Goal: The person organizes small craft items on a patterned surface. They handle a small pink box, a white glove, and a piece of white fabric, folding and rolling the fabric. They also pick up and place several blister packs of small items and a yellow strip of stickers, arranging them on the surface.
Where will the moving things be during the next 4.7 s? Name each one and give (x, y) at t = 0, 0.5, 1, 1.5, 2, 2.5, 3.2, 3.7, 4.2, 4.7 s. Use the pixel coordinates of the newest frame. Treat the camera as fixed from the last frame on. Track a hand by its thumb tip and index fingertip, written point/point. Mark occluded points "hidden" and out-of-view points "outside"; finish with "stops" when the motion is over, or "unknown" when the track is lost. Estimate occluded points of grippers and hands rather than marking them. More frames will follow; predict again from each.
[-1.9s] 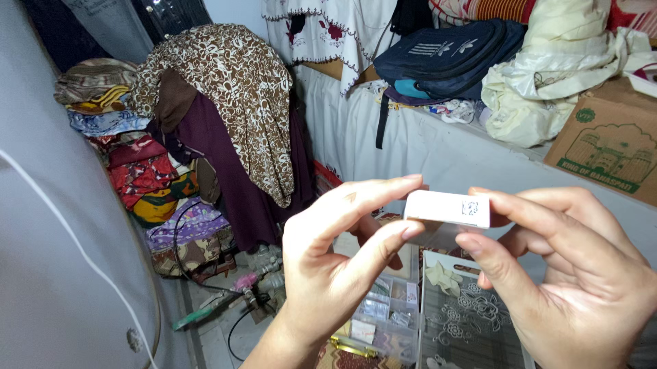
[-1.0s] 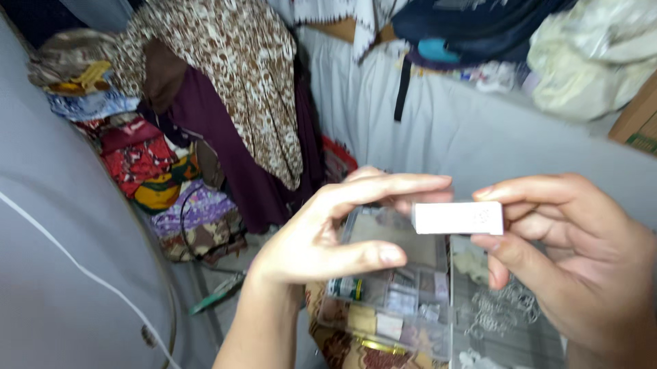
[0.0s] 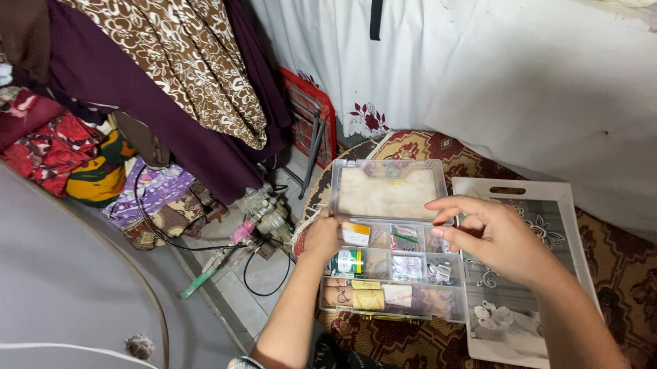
small white and orange box: (355, 234) (360, 234) (351, 236) (340, 238) stops
cream latex glove: (472, 207) (472, 207) (470, 202) (493, 193) (528, 306) outside (405, 347) (404, 345) (426, 361) (402, 350)
left hand: (337, 239)/(347, 221) (351, 237)/(366, 228) (358, 231)/(369, 224) (410, 225)/(425, 206) (490, 307)/(494, 292) outside/(478, 368) outside outside (406, 367)/(401, 361) outside
right hand: (438, 232)/(430, 208) (444, 201)/(441, 190) (480, 218)/(475, 211) (517, 192)/(507, 178) (609, 300)/(578, 287) outside/(501, 332) outside/(438, 356) outside (433, 343)/(422, 333) outside

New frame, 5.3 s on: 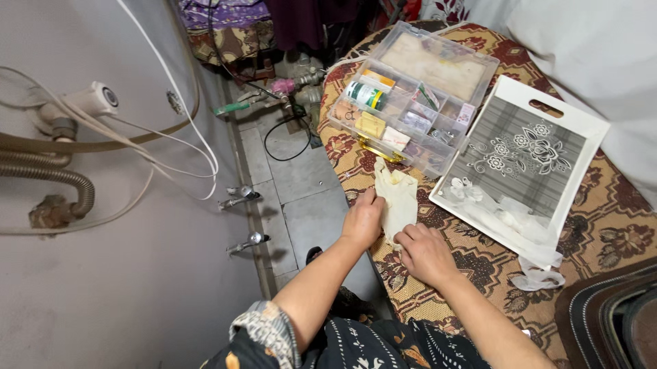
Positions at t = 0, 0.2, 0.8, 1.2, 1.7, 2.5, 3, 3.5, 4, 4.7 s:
cream latex glove: (397, 200) (397, 204) (398, 215) (402, 212) (400, 208) (398, 212) (397, 211) (397, 210) stops
left hand: (377, 214)/(382, 206) (380, 213)/(380, 211) (387, 201)/(392, 201) (389, 191)/(399, 166) (398, 259)/(396, 239) (390, 248)/(387, 244) (385, 238)/(380, 234) (387, 241)/(385, 238) (384, 230)/(383, 227) (384, 219)/(382, 215)
right hand: (403, 252)/(398, 241) (400, 256)/(399, 246) (409, 262)/(404, 258) (410, 261)/(406, 257) (410, 254)/(407, 249) (416, 253)/(414, 242) (414, 243)/(418, 239) (413, 241)/(415, 238) (412, 233)/(411, 231) (417, 226)/(419, 222)

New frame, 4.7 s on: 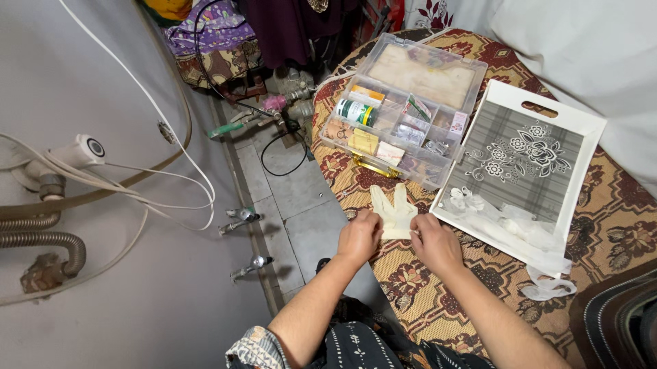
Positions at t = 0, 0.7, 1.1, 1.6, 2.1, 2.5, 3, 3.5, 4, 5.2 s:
cream latex glove: (394, 215) (395, 214) (398, 215) (395, 221) (396, 219) (394, 220) (394, 215) (389, 212) (404, 183) (400, 125)
left hand: (381, 231)/(378, 228) (384, 228)/(382, 226) (387, 236)/(387, 229) (384, 230)/(382, 225) (384, 227)/(384, 223) (378, 220)/(376, 213) (381, 215)/(378, 214) (382, 208)/(384, 212) (398, 178)/(396, 174) (399, 117)/(390, 118)
right hand: (414, 235)/(416, 231) (412, 231)/(415, 226) (413, 238)/(412, 226) (412, 229)/(413, 225) (411, 229)/(412, 225) (410, 219)/(412, 217) (408, 222)/(408, 218) (399, 213)/(399, 210) (408, 188)/(408, 185) (470, 140)/(476, 132)

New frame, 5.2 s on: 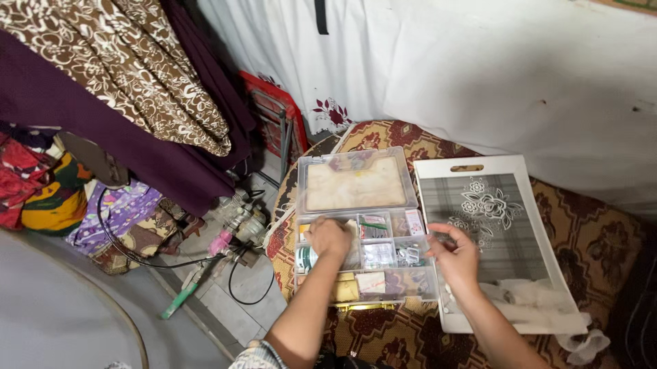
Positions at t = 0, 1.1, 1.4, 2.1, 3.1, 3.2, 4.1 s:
wide white gauze roll: (511, 297) (530, 309) (523, 304) (478, 271) (505, 270) (509, 266) (505, 262)
loose thin gauze strip: (567, 323) (567, 323) (584, 349) (570, 304) (589, 338) stops
left hand: (347, 228)/(338, 231) (498, 314)/(501, 308) (493, 321)/(496, 310) (483, 282)/(478, 268) (503, 267)/(513, 252) (504, 269)/(507, 258) (484, 259)/(483, 253)
right hand: (428, 239)/(429, 228) (551, 326)/(544, 319) (552, 304)/(545, 273) (572, 299)/(563, 275) (522, 288)/(527, 282) (520, 282)/(524, 278) (510, 280)/(506, 266)

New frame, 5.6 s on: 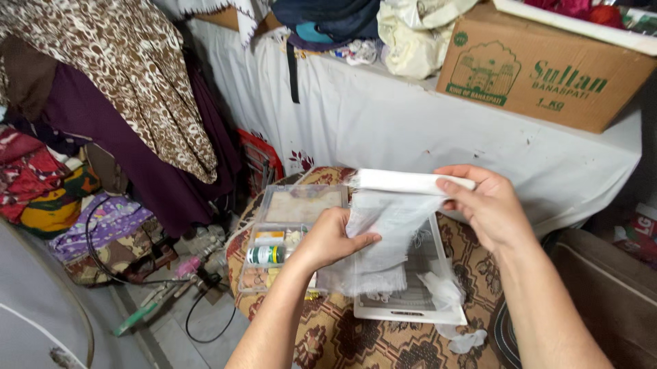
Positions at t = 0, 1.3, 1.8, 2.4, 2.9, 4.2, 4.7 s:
wide white gauze roll: (411, 184) (380, 137) (382, 131) (379, 145) (376, 147) (384, 146) (386, 151)
left hand: (380, 238)/(372, 225) (334, 146)/(330, 133) (312, 138)/(312, 128) (297, 153)/(304, 127) (310, 163)/(296, 114) (306, 159)/(309, 135) (301, 163)/(308, 135)
right hand: (441, 183)/(436, 176) (432, 142)/(429, 119) (453, 143)/(448, 117) (484, 164)/(458, 137) (448, 164)/(452, 124) (468, 152)/(465, 128) (485, 162)/(474, 143)

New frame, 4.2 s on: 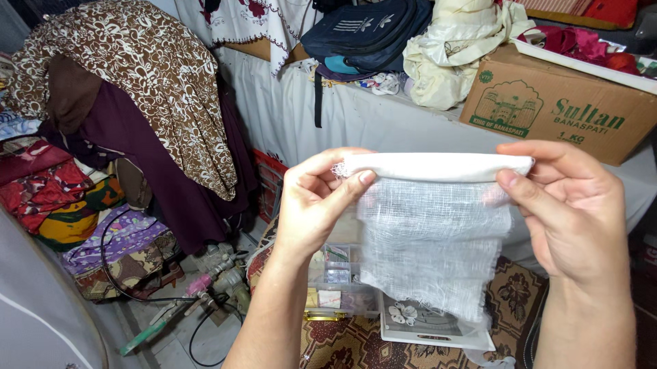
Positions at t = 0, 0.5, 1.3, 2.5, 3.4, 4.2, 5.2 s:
wide white gauze roll: (435, 168) (437, 173) (437, 186) (426, 174) (440, 180) (442, 175) (451, 192)
left hand: (370, 177)/(371, 157) (363, 180)/(370, 157) (377, 195)/(371, 178) (367, 181)/(371, 156) (378, 182)/(374, 160) (371, 177)/(372, 153) (388, 198)/(387, 180)
right hand: (508, 176)/(505, 156) (521, 185)/(513, 169) (500, 197)/(488, 172) (496, 189)/(484, 167) (494, 198)/(500, 168) (508, 200)/(508, 170) (481, 206)/(466, 159)

